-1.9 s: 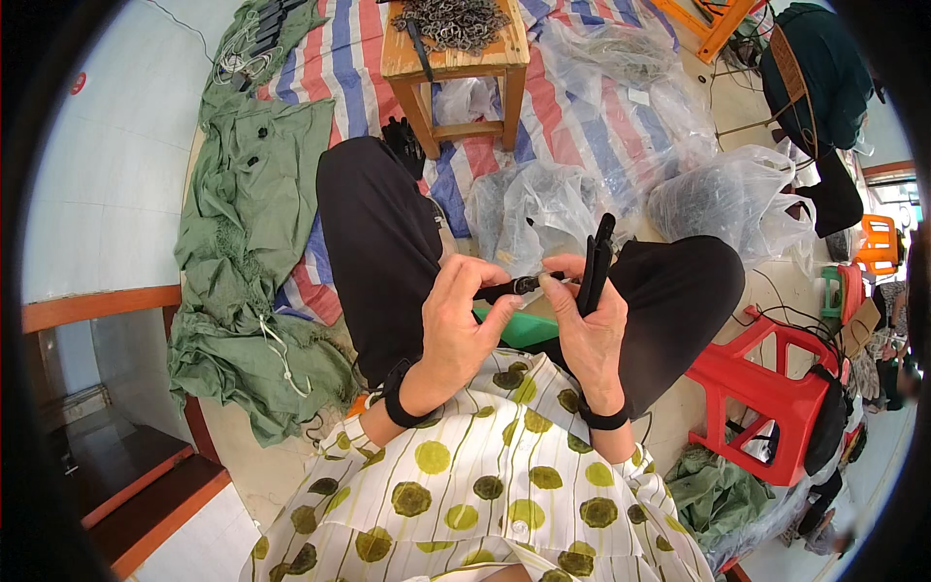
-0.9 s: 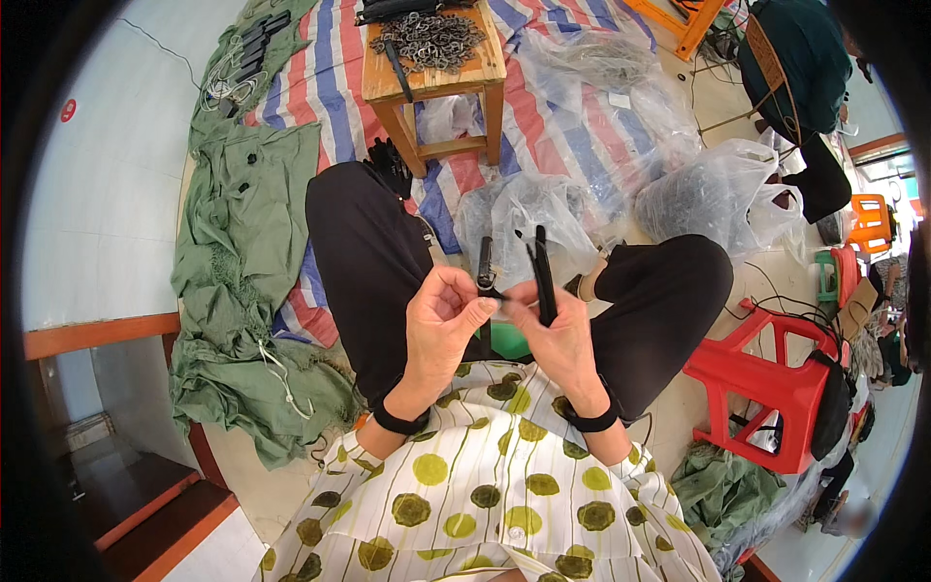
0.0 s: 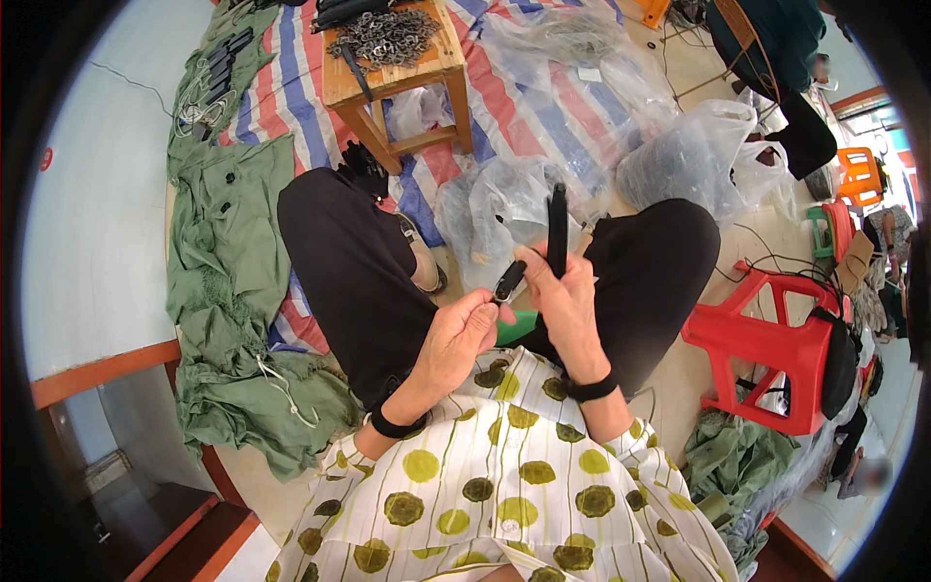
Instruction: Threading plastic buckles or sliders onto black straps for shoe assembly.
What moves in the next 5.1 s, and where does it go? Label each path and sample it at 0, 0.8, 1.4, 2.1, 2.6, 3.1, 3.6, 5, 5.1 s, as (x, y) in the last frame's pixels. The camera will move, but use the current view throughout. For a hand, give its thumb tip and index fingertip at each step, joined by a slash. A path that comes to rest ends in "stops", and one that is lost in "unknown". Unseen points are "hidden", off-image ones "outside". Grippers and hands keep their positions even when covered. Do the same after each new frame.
black strap with buckle: (508, 284) (488, 263) (496, 271) (489, 272) (479, 281) (494, 283) (504, 294) (286, 235) (326, 253)
bundle of black straps: (557, 240) (559, 245) (539, 258) (539, 261) (533, 261) (554, 244) (545, 252) (563, 248) (568, 243)
left hand: (493, 300)/(504, 320) (480, 289)/(490, 292) (480, 294)/(482, 292) (492, 299)/(482, 287) (485, 298)/(471, 311) (480, 294)/(498, 310) (496, 303)/(505, 310) (288, 243)/(300, 234) (328, 239)/(334, 239)
right hand: (519, 252)/(519, 270) (520, 263)/(507, 265) (506, 285)/(507, 293) (501, 284)/(500, 291) (493, 285)/(497, 292) (508, 266)/(511, 275) (505, 269)/(512, 275) (542, 244)/(532, 246) (546, 249)/(538, 250)

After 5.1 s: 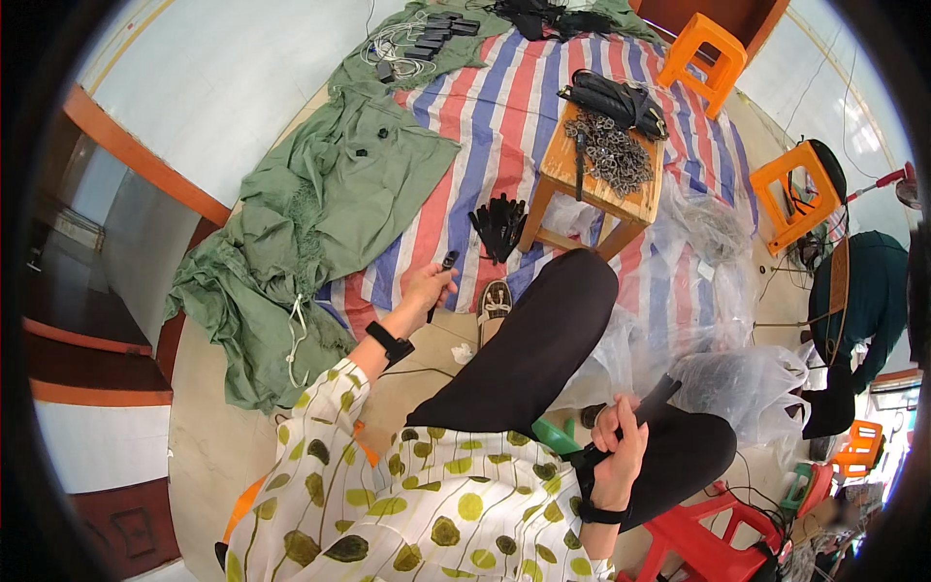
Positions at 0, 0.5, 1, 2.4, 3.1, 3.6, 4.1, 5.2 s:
black strap with buckle: (442, 276) (491, 234) hidden hidden hidden hidden hidden hidden
bundle of black straps: (644, 407) (633, 411) (630, 413) (624, 392) (625, 386) (625, 382) (632, 378) (642, 382)
single black strap: (579, 169) (579, 169) (579, 169) (579, 169) (579, 169) (577, 163) (634, 366) (636, 375)
left hand: (453, 267)/(456, 271) (495, 220)/(496, 215) (589, 433)/(609, 414) (620, 327)/(619, 322) (574, 179)/(557, 166) (576, 167)/(568, 158) (600, 379)/(606, 370) (567, 162)/(566, 157)
right hand: (628, 402)/(620, 399) (625, 403)/(615, 397) (653, 388)/(638, 380) (607, 393)/(590, 393) unknown

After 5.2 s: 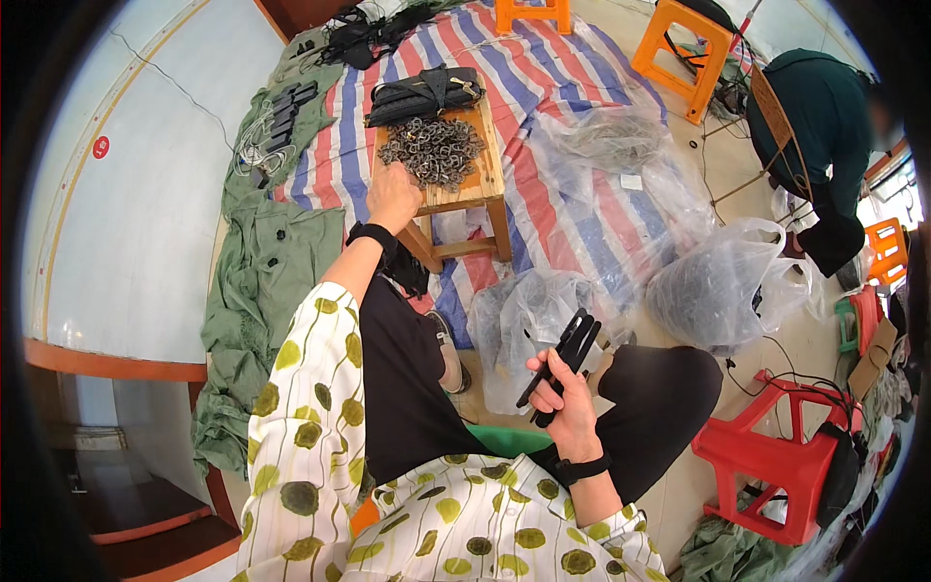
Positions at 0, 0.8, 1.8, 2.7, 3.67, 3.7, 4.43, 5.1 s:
bundle of black straps: (569, 359) (559, 382) (564, 385) (520, 376) (569, 385) (569, 384) (533, 379) (525, 377)
single black strap: (550, 361) (528, 382) (497, 375) (482, 374) (511, 402) (511, 402) (505, 397) (497, 387)
small metal buckle: hidden (507, 385) (516, 394) hidden (526, 401) (526, 400) hidden hidden
left hand: (405, 184)/(403, 179) (502, 389)/(501, 381) (506, 396)/(507, 393) (471, 386)/(467, 383) (502, 414)/(506, 406) (503, 415)/(507, 408) (501, 410)/(500, 389) (496, 411)/(486, 403)
right hand: (560, 356)/(544, 357) (528, 387)/(523, 401) (531, 390)/(521, 392) (487, 398)/(493, 390) (541, 393)/(537, 401) (541, 393)/(536, 402) (510, 399)/(510, 418) (498, 399)/(503, 403)

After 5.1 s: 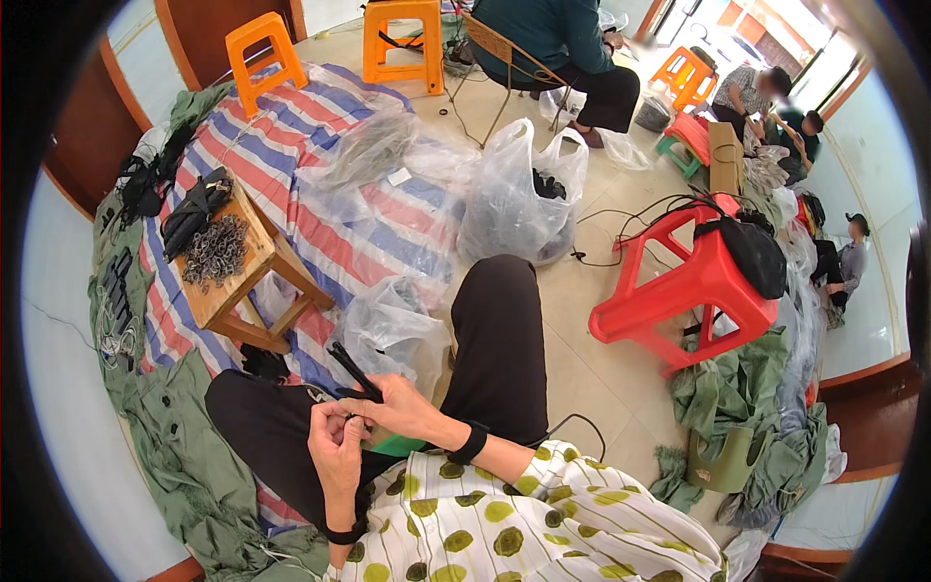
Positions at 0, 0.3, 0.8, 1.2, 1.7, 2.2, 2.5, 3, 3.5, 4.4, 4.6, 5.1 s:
bundle of black straps: (358, 375) (361, 377) (385, 358) (392, 356) (408, 344) (398, 343) (385, 352) (377, 367) (381, 358) (385, 364) (387, 356) (377, 364)
single black strap: (349, 399) (346, 424) (360, 417) (365, 414) (370, 407) (360, 400) (354, 407) (361, 425) (366, 426) (358, 412) (361, 408) (356, 417)
small metal buckle: hidden hidden (364, 408) (368, 407) (372, 403) (363, 394) (361, 405) (358, 424) (363, 423) (372, 421) (368, 416) (363, 433)
left hand: (357, 417)/(348, 416) (349, 422)/(346, 426) (369, 412)/(356, 410) (373, 412)/(359, 416) (370, 420)/(361, 420) (370, 414)/(343, 390) (362, 413)/(349, 403) (344, 423)/(370, 419) (351, 416)/(371, 411) (365, 417)/(350, 414) (367, 419)/(357, 416) (362, 434)/(356, 432)
right hand: (347, 405)/(360, 408) (351, 401)/(364, 398) (360, 386)/(377, 395) (364, 384)/(380, 387) (378, 360)/(392, 371) (365, 371)/(381, 380) (358, 378)/(363, 386) (354, 408)/(358, 411) (359, 394)/(365, 402) stops

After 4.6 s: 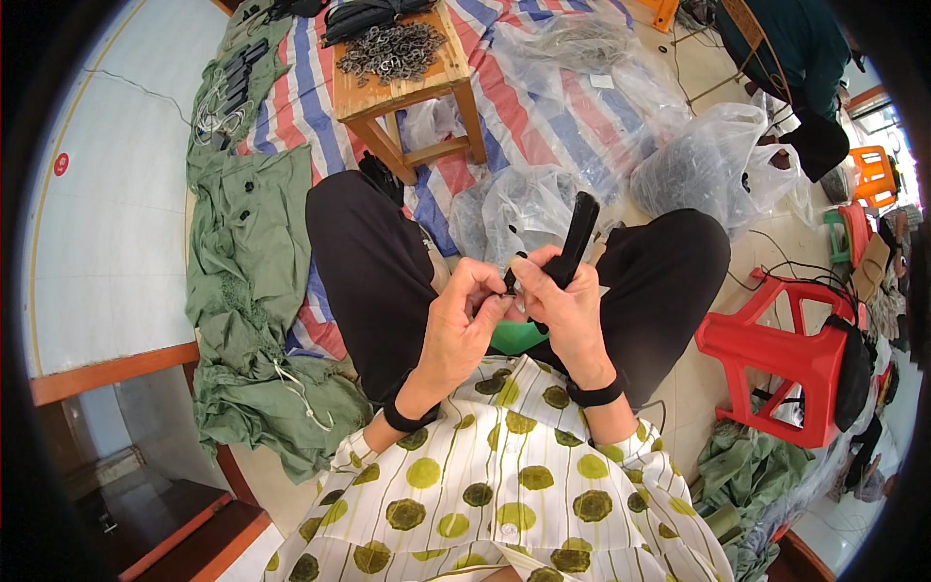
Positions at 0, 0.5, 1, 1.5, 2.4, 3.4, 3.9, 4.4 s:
bundle of black straps: (572, 246) (566, 249) (568, 254) (580, 254) (580, 248) (576, 251) (575, 252) (554, 257)
single black strap: (508, 284) (507, 293) (490, 318) (500, 327) (509, 303) (520, 286) (509, 286) (482, 294)
small metal buckle: (511, 297) (504, 315) (507, 299) (510, 301) (516, 305) (514, 303) (500, 298) hidden
left hand: (504, 297)/(496, 289) (502, 315)/(495, 309) (481, 277)/(513, 295) (502, 299)/(524, 319) (503, 289)/(527, 315) (514, 306)/(506, 296) (504, 300)/(494, 294) (478, 294)/(472, 294)
right hand: (520, 266)/(521, 278) (527, 270)/(531, 287) (514, 276)/(512, 279) (526, 273)/(519, 286) (533, 257)/(529, 279) (543, 253)/(533, 270) (531, 259)/(524, 277) (515, 265)/(506, 290)

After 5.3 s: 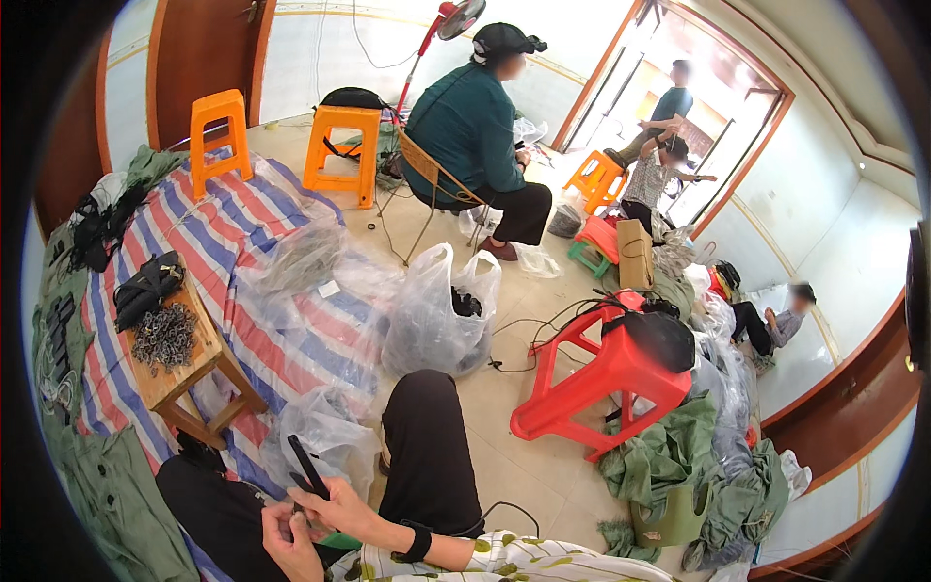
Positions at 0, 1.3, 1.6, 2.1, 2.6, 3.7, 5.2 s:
bundle of black straps: (308, 470) (337, 480) (333, 465) (342, 462) (320, 471) (310, 487) (324, 465)
single black strap: (298, 506) (311, 507) (302, 512) (310, 508) (280, 496) (305, 501) (309, 508)
small metal buckle: hidden hidden (305, 505) (312, 505) (281, 502) (299, 506) (310, 510)
left hand: (294, 513)/(289, 505) (311, 514)/(299, 512) (308, 512)/(293, 508) (318, 518)/(300, 507) (290, 512)/(280, 505) (294, 514)/(295, 502) (315, 516)/(309, 519)
right hand: (294, 491)/(304, 508) (312, 499)/(320, 502) (308, 492)/(309, 490) (314, 483)/(313, 483) (304, 493)/(298, 499) (312, 503)/(315, 514) (314, 499)/(321, 502)

